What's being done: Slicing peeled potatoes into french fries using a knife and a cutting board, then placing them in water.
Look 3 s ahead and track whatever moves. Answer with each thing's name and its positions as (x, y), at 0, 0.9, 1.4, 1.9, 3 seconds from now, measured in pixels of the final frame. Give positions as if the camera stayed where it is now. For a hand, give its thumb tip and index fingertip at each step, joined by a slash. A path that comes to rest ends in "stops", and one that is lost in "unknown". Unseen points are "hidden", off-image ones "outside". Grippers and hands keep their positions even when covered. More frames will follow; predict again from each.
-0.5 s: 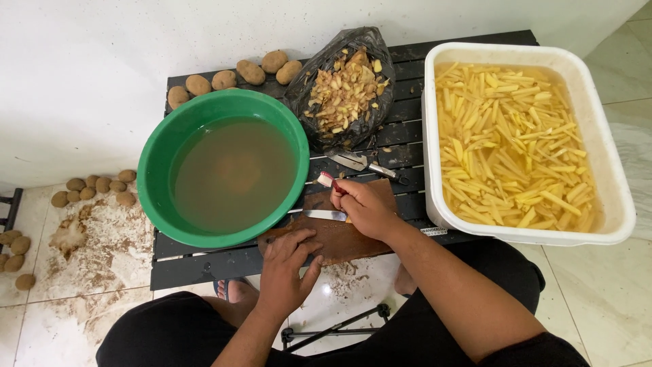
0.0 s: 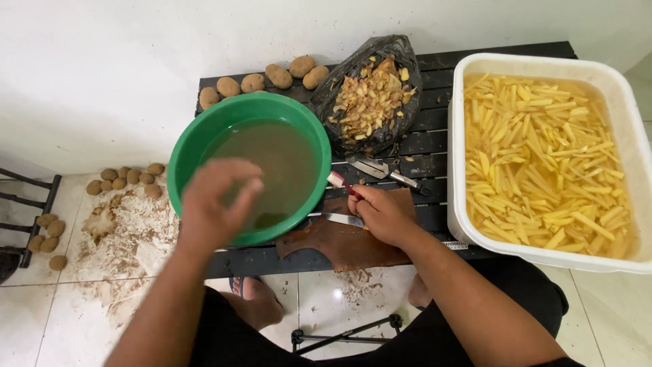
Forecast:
brown unpeeled potato: (208, 98) (190, 78) (245, 185) (247, 187) (253, 185)
red toothbrush with white bristles: (345, 187) (339, 183) (316, 177) (290, 146) (262, 173)
left hand: (257, 185)/(258, 179) (200, 89)/(176, 82) (249, 190)/(241, 178) (252, 201)/(252, 174) (262, 198)/(260, 167)
right hand: (362, 205)/(353, 216) (360, 204)/(351, 214) (345, 203)/(335, 195) (312, 154)/(311, 152) (291, 168)/(286, 174)

